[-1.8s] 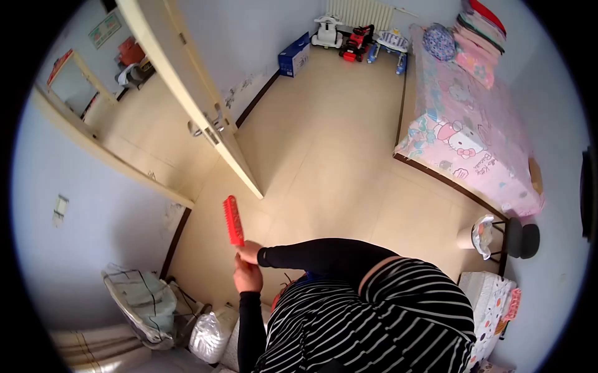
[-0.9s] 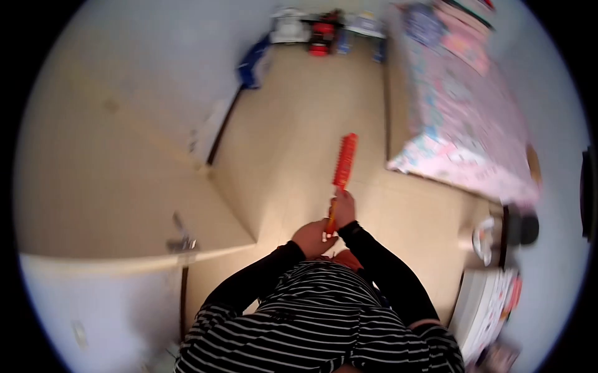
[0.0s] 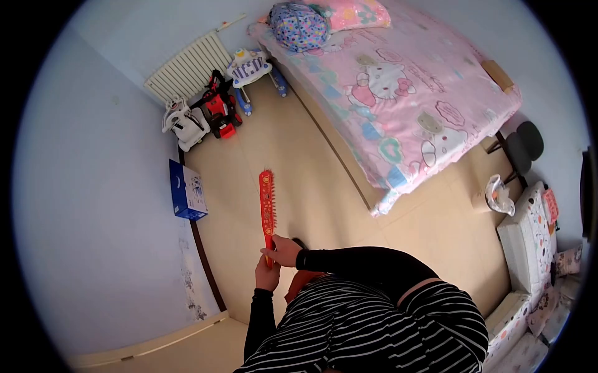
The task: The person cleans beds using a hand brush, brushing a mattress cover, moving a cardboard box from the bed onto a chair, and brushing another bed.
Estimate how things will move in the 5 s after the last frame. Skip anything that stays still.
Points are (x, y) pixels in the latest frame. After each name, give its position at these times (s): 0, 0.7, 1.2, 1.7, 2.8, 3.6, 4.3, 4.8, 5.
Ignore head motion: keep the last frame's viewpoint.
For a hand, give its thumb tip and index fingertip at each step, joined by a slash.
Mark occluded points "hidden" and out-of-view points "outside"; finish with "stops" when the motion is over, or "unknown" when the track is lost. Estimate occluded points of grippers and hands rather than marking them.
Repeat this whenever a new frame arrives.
red hand brush with yellow handle tip: (268, 213) (281, 83) (280, 59) (310, 40) (343, 47) (355, 96) (385, 112) (394, 131) (421, 101)
left hand: (277, 258)/(273, 252) (265, 111)/(262, 112) (265, 76)/(264, 73) (297, 47)/(296, 47) (333, 56)/(331, 55) (341, 91)/(343, 93) (370, 103)/(373, 105) (380, 122)/(383, 124) (402, 103)/(402, 102)
right hand: (263, 249)/(275, 246) (264, 102)/(272, 107) (265, 70)/(270, 77) (310, 97)/(324, 102) (318, 97)/(331, 96) (320, 94)/(327, 98) (352, 118)/(366, 120) (360, 128)/(375, 134) (369, 126)/(380, 134)

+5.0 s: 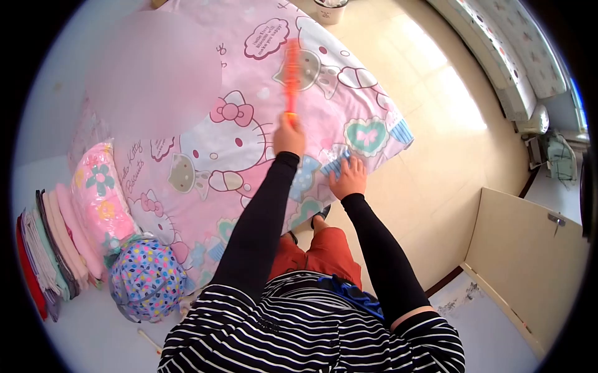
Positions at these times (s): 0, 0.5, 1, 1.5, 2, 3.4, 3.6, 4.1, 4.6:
red hand brush with yellow handle tip: (292, 82) (363, 84) (354, 67) (268, 94) (260, 90) (146, 114) (146, 119) (318, 1) (131, 132)
left hand: (298, 119)/(289, 118) (344, 113)/(338, 107) (335, 95)/(329, 87) (220, 135)/(209, 131) (201, 150)/(187, 149) (201, 148)/(188, 147) (201, 149)/(188, 147) stops
right hand: (332, 174)/(344, 155) (347, 154)/(357, 141) (345, 149)/(355, 135) (339, 150)/(347, 136) (276, 122)/(288, 119) (164, 117)/(170, 119) (159, 122)/(166, 122) (322, 13)/(331, 17) (145, 125)/(149, 125)

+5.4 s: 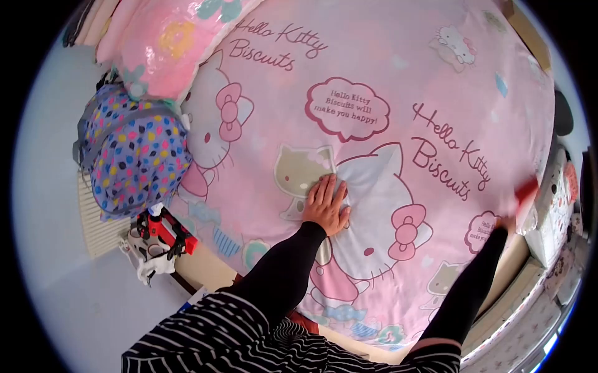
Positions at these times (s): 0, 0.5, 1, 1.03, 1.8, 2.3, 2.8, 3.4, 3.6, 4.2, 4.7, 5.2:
red hand brush with yellow handle tip: (520, 201) (438, 173) (421, 180) (445, 197) (401, 321) outside outside (308, 347) (302, 319) (232, 308) (168, 289) (126, 247)
left hand: (347, 209)/(343, 183) (347, 211)/(343, 187) (345, 213)/(341, 189) (345, 213)/(341, 189) (344, 214)/(341, 193) (253, 291)/(261, 282) (292, 357)/(293, 352) (280, 329)/(276, 323) (273, 306)/(268, 299) (221, 294)/(219, 286) (170, 274)/(171, 268) (146, 257)/(149, 258)
right hand: (506, 205)/(514, 204) (428, 234)/(430, 227) (422, 229)/(423, 219) (434, 244)/(436, 235) (373, 333)/(372, 330) (335, 367)/(333, 363) (279, 358)/(290, 357) (250, 360)/(253, 355) (249, 356)/(252, 351) (234, 329)/(243, 326) (197, 295)/(207, 292) (226, 291)/(233, 289)

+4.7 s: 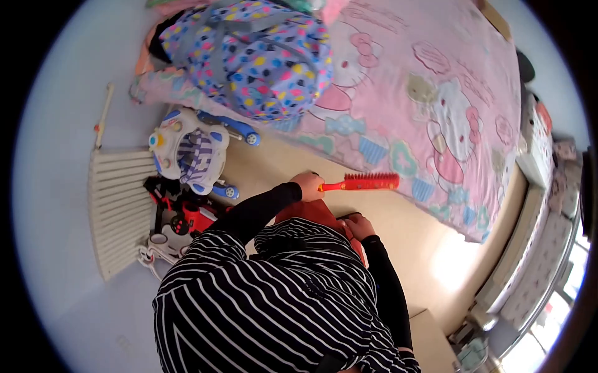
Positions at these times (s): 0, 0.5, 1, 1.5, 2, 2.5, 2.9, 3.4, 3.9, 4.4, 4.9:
red hand brush with yellow handle tip: (360, 184) (227, 187) (215, 114) (170, 117) (163, 91) (157, 100) (156, 120) (349, 138) (394, 149) (441, 177) (487, 213)
left hand: (322, 193)/(317, 189) (242, 211)/(241, 216) (230, 131)/(237, 137) (184, 116)/(191, 122) (170, 97)/(176, 104) (170, 106)/(178, 111) (176, 129)/(178, 134) (307, 163)/(301, 155) (368, 178)/(362, 171) (420, 194)/(419, 185) (470, 227)/(465, 223)
right hand: (345, 221)/(350, 218) (372, 207)/(374, 206) (355, 176)/(358, 177) (312, 157)/(318, 159) (309, 153)/(315, 154) (297, 145)/(301, 136) (313, 151)/(323, 130) (338, 197)/(343, 192) (366, 211)/(368, 212) (411, 231)/(416, 230) (487, 273)/(490, 268)

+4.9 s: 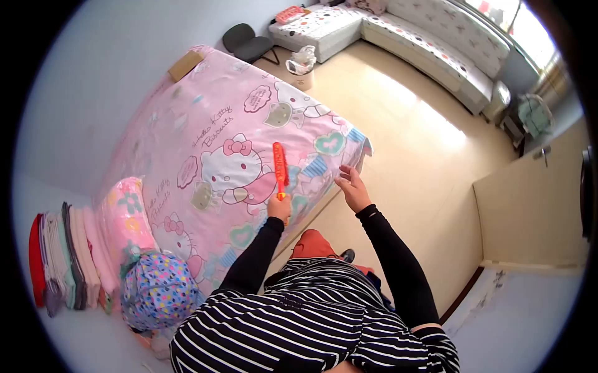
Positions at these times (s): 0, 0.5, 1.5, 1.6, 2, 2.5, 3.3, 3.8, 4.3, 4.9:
red hand brush with yellow handle tip: (279, 171) (306, 137) (301, 82) (298, 93) (304, 73) (255, 83) (251, 47) (214, 122) (195, 128) (226, 46)
left hand: (288, 195)/(285, 199) (318, 154)/(313, 156) (322, 88)/(316, 93) (317, 96)/(313, 103) (319, 81)/(315, 90) (272, 80)/(273, 86) (256, 54)/(255, 59) (224, 114)/(231, 120) (202, 121)/(205, 125) (229, 53)/(228, 56)
right hand: (337, 180)/(342, 168) (342, 114)/(341, 107) (346, 47)/(340, 49) (344, 44)/(338, 47) (336, 42)/(331, 45) (297, 30)/(295, 33) (259, 35)/(257, 39) (245, 37)/(244, 42) (235, 36)/(235, 40) (235, 34)/(236, 38)

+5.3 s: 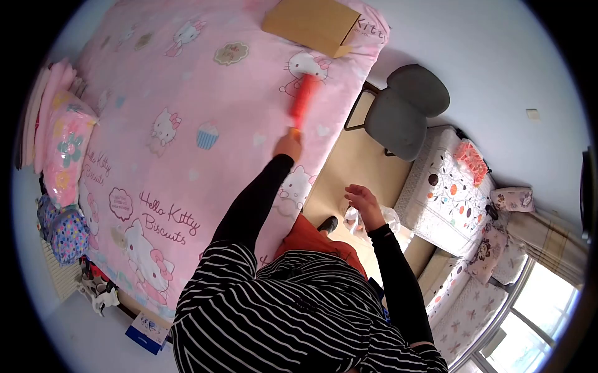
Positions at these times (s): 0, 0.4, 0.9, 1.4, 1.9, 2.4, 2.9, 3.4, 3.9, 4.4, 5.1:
red hand brush with yellow handle tip: (302, 105) (340, 121) (366, 175) (386, 130) (390, 107) (406, 114) (392, 161) (405, 136) (278, 98) (281, 103) (281, 103)
left hand: (295, 132)/(288, 132) (324, 145)/(316, 142) (347, 181)/(340, 175) (383, 158)/(375, 149) (388, 111)/(378, 109) (403, 122)/(396, 118) (392, 138)/(387, 134) (398, 136)/(390, 132) (312, 127)/(302, 126) (275, 57)/(264, 57) (286, 10)/(283, 18)
right hand: (352, 196)/(350, 188) (355, 200)/(352, 193) (376, 203)/(372, 197) (409, 174)/(403, 171) (411, 172)/(405, 174) (409, 163)/(404, 165) (410, 153)/(405, 155) (421, 147)/(417, 146) (406, 95)/(401, 96) (352, 37)/(348, 45) (347, 24)/(344, 34)

